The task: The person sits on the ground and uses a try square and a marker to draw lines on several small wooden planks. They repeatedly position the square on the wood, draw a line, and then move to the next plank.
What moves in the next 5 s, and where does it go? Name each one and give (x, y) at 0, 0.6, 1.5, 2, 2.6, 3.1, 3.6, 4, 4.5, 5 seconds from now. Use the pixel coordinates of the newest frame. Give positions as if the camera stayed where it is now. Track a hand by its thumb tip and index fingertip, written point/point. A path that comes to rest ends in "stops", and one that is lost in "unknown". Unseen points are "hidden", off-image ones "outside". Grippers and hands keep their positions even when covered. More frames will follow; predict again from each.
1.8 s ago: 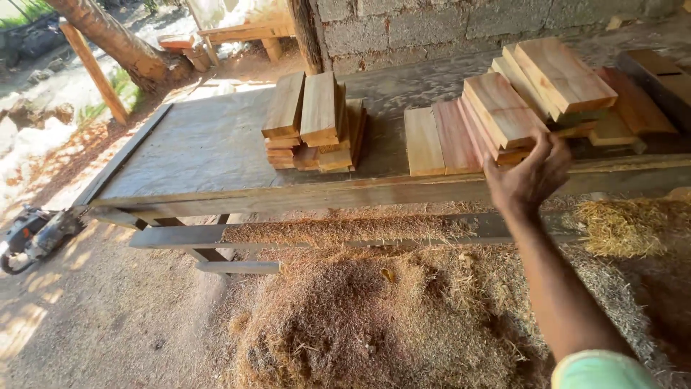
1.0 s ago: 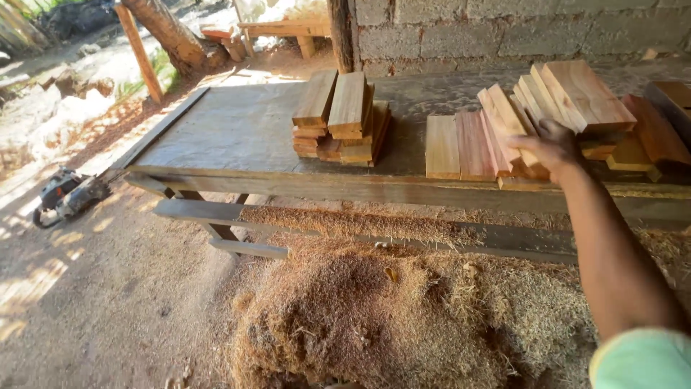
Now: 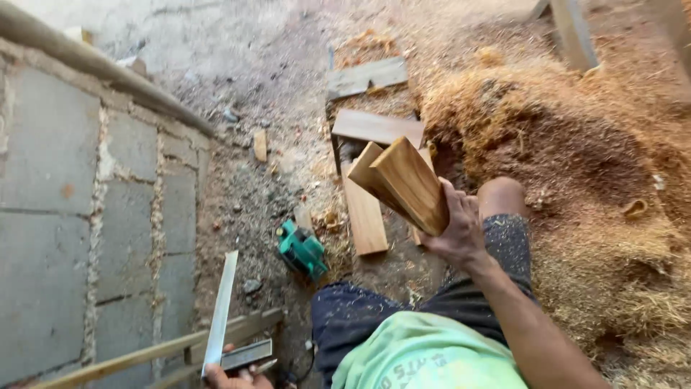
metal try square: hidden (201, 312) (239, 257) (304, 205) (426, 188) (411, 186) (409, 187) (308, 196) (233, 272) (233, 263)
white marker pen: hidden (242, 365) (278, 336) (262, 314) (317, 262) (320, 262) (322, 263) (256, 291) (235, 364) (240, 349)
reddish streaked wooden plank: (412, 186) (402, 202) (401, 213) (365, 260) (356, 261) (346, 272) (330, 279) (405, 215) (391, 156) (371, 153)
light brown wooden plank: (374, 173) (352, 210) (335, 197) stops
right hand: (420, 235)/(447, 179) (392, 239)/(410, 209) (395, 244)/(387, 204) (405, 220)/(376, 217) (382, 221)/(378, 219) (375, 218)/(375, 215) (373, 222)/(373, 216) (427, 185)/(448, 175) (395, 136)/(400, 117) (394, 150)/(403, 134)

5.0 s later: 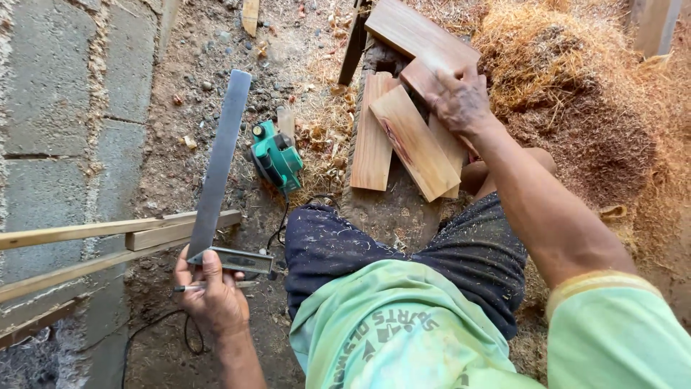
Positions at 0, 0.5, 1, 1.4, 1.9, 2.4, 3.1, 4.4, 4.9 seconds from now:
metal try square: (216, 184) (218, 183) (262, 161) (413, 138) (358, 125) (355, 115) (386, 87) (389, 90) (222, 173)
white marker pen: (214, 286) (214, 286) (232, 284) (249, 251) (271, 208) (315, 220) (346, 185) (337, 185) (254, 270)
reddish streaked wooden plank: (441, 97) (456, 108) stops
light brown wooden plank: (416, 144) (405, 123) (408, 190) (415, 205) (433, 173) (453, 154) (454, 154) (441, 151) (424, 150)
left hand: (208, 254)/(200, 247) (210, 252)/(201, 245) (233, 254)/(222, 234) (323, 203)/(309, 171) (310, 190)/(298, 159) (337, 193)/(315, 174) (379, 167)/(352, 142) (369, 167)/(351, 147) (251, 235)/(236, 230)
right hand: (428, 95)/(442, 79) (385, 161)/(413, 117) (434, 204)/(404, 155) (423, 197)/(405, 172) (450, 155)/(438, 148) (473, 147)/(464, 140) (449, 160)/(442, 148) (448, 159)/(442, 149) (439, 155)/(435, 157)

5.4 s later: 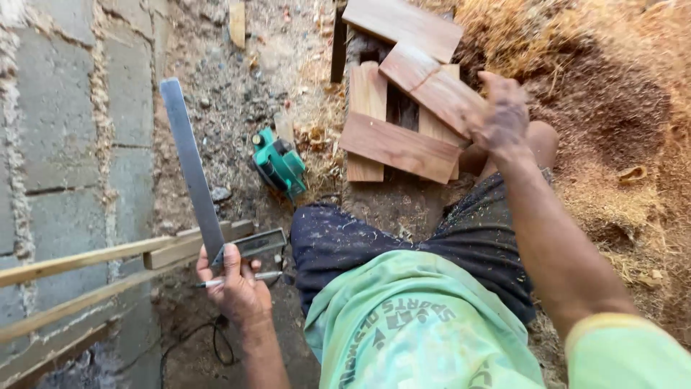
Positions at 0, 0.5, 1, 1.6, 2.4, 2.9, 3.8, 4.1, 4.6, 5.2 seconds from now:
metal try square: (199, 189) (197, 209) (203, 201) (209, 206) (221, 203) (226, 194) (221, 201) (228, 194) (379, 79) (390, 58)
white marker pen: (240, 280) (238, 292) (243, 286) (252, 291) (264, 287) (266, 278) (256, 283) (260, 274) (316, 205) (374, 134)
reddish streaked wooden plank: (434, 89) (432, 81) (415, 100) (415, 91) (415, 69) (438, 70) (413, 79) (418, 89) (456, 92) (456, 95)
light brown wooden plank: (399, 147) (399, 147) (399, 147) (399, 147) (399, 147) (412, 134) (415, 100) (422, 108) (461, 109) (463, 113)
left hand: (225, 249)/(211, 247) (223, 260)/(209, 260) (231, 255)/(220, 253) (241, 261)/(225, 260) (251, 255)/(235, 256) (254, 249)/(239, 248) (247, 254)/(234, 252) (252, 244)/(236, 242) (392, 132)/(367, 116) (403, 119)/(378, 101)
right hand: (466, 102)/(485, 79) (436, 123)/(450, 81) (452, 135)/(435, 89) (435, 127)/(426, 83) (415, 97)/(423, 65) (409, 145)/(411, 119) (433, 122)/(432, 81) (442, 123)/(436, 90) (449, 122)/(423, 92) (430, 142)/(417, 95)

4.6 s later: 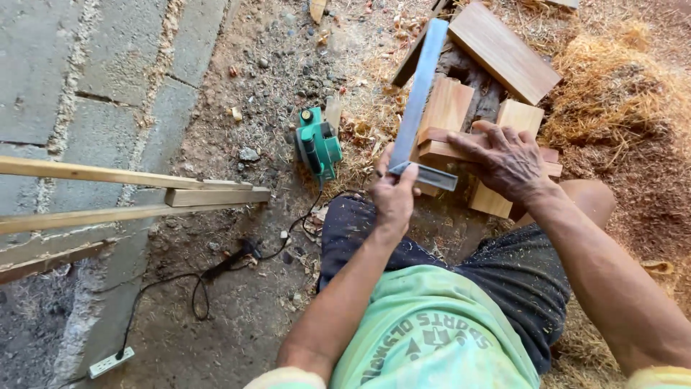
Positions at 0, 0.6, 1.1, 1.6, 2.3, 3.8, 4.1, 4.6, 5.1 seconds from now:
metal try square: (413, 111) (429, 92) (434, 89) (439, 88) (430, 96) (257, 161) (238, 251) (228, 220) (243, 202)
white marker pen: (321, 221) (394, 162) (400, 160) (402, 162) (402, 163) hidden hidden hidden (268, 287)
reddish streaked wooden plank: (486, 144) (487, 147) (495, 148) (495, 148) (483, 143) (479, 178) stops
light brown wooden plank: (484, 159) (484, 162) (489, 161) (489, 161) (480, 158) (480, 188) stops
pale wooden plank with marked lines: (504, 53) (504, 53) (504, 53) (504, 53) (504, 53) (516, 45) (504, 45) (638, 90) (569, 206)
left hand: (413, 166)/(392, 143) (427, 155)/(406, 131) (433, 155)/(412, 130) (435, 155)/(413, 130) (433, 158)/(407, 127) (285, 221)/(252, 204) (268, 289)/(238, 286) (256, 270)/(223, 259) (270, 259)/(237, 242)
right hand: (470, 170)/(454, 135) (449, 185)/(447, 137) (446, 172)/(449, 128) (453, 138)/(455, 129) (458, 148)/(465, 123) (507, 88)/(535, 51) (494, 95)/(512, 42) (622, 124)/(584, 89) (545, 214)/(537, 176)

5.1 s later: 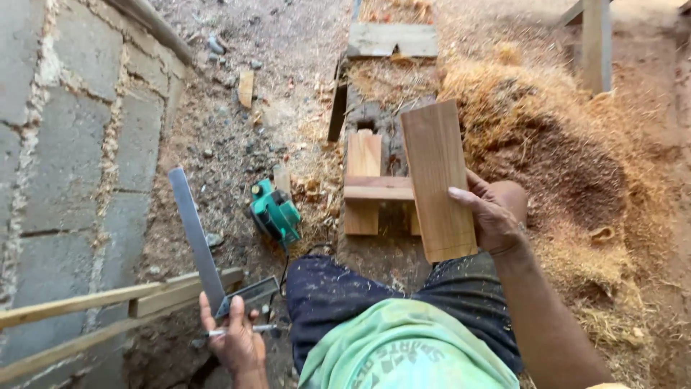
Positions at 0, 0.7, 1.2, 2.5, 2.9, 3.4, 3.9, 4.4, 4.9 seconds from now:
metal try square: (202, 254) (195, 242) (215, 217) (346, 142) (349, 146) (343, 146) (338, 146) (329, 150) (327, 154)
white marker pen: (240, 331) (233, 329) (250, 305) (331, 212) (334, 213) (331, 214) (327, 216) (333, 227) (339, 238)
pale wooden plank with marked lines: (439, 180) (392, 223) (393, 213) (403, 198) (406, 201) (405, 198) stops
left hand: (236, 302)/(203, 294) (232, 298)/(198, 289) (251, 274)/(220, 260) (359, 201)/(334, 180) (361, 204)/(335, 179) (358, 204)/(331, 180) (354, 204)/(326, 183) (347, 205)/(317, 187) (344, 211)/(314, 193)
right hand: (458, 197)/(449, 167) (403, 235)/(385, 210) (409, 226)/(392, 203) (400, 212)/(365, 179) (397, 199)/(367, 181) (402, 195)/(369, 172) (400, 207)/(359, 169) (386, 195)/(354, 168) (377, 195)/(357, 171)

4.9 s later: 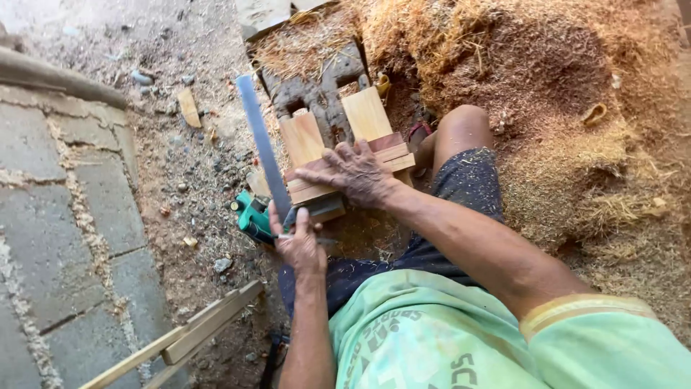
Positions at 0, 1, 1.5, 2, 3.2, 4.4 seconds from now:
metal try square: (268, 162) (295, 145) (297, 137) (300, 133) (302, 139) (293, 146)
white marker pen: (308, 239) (316, 226) (321, 219) (325, 220) (326, 220) (302, 254)
left hand: (303, 213)/(271, 203) (328, 199)/(319, 200) (329, 190)/(327, 189) (329, 189)/(330, 187) (334, 190)/(332, 188) (256, 236)/(285, 225)
right hand: (330, 187)/(298, 172) (332, 229)/(298, 165) (344, 206)/(309, 187) stops

